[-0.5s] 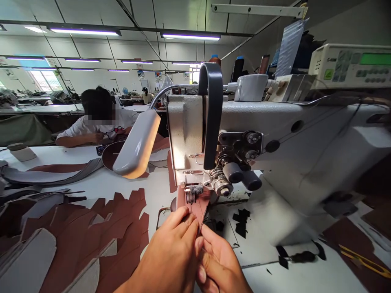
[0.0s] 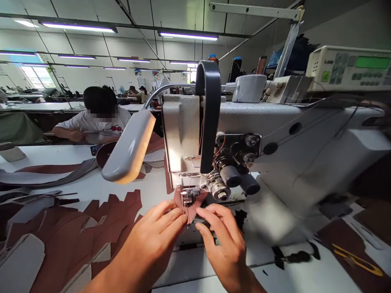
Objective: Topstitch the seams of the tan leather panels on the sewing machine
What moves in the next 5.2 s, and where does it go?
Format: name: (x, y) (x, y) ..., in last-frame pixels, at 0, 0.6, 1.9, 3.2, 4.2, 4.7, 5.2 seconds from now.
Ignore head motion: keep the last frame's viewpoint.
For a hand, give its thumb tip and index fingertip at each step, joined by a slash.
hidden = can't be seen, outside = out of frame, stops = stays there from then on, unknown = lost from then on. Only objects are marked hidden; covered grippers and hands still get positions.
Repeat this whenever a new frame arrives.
tan leather panel: (186, 199) (179, 196) (185, 192) (170, 189) stops
tan leather panel: hidden hidden hidden (203, 279) (227, 273) outside (212, 263)
left hand: (179, 227)/(193, 221) (179, 220)/(190, 217) (177, 206)/(186, 208) outside/(197, 278) (201, 253)/(210, 261) unknown
right hand: (205, 224)/(199, 212) (196, 214)/(191, 211) (188, 214)/(193, 199) unknown

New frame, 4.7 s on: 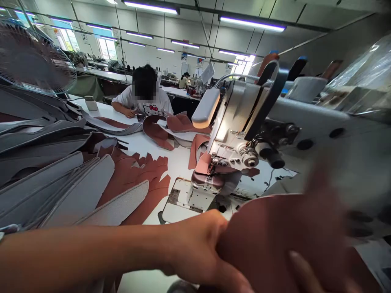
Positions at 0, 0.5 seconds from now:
tan leather panel: (284, 240) (221, 207)
left hand: outside (216, 193)/(204, 191)

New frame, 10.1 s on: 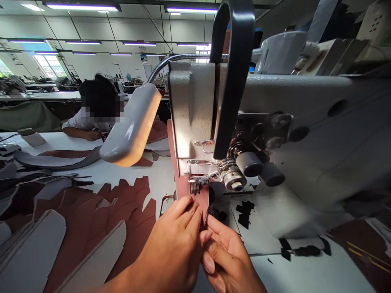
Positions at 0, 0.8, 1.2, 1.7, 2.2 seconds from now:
tan leather panel: (194, 194) (181, 183) (176, 164) (168, 147) (154, 174)
left hand: (205, 230)/(207, 236) (183, 220)/(197, 210) (185, 210)/(195, 204) (185, 198)/(193, 197) (183, 194)/(191, 194)
right hand: (203, 229)/(190, 214) (207, 207)/(197, 206) (204, 201)/(198, 201) (209, 190)/(205, 189) (208, 192)/(201, 192)

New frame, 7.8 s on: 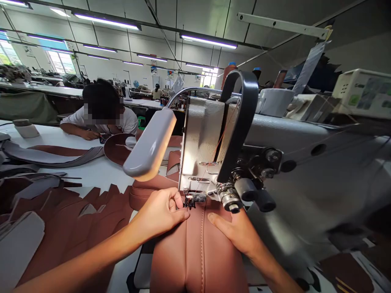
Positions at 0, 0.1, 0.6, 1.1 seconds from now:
right hand: (210, 210)/(207, 198) (209, 210)/(205, 201) (215, 209)/(212, 211) (211, 210)/(205, 205)

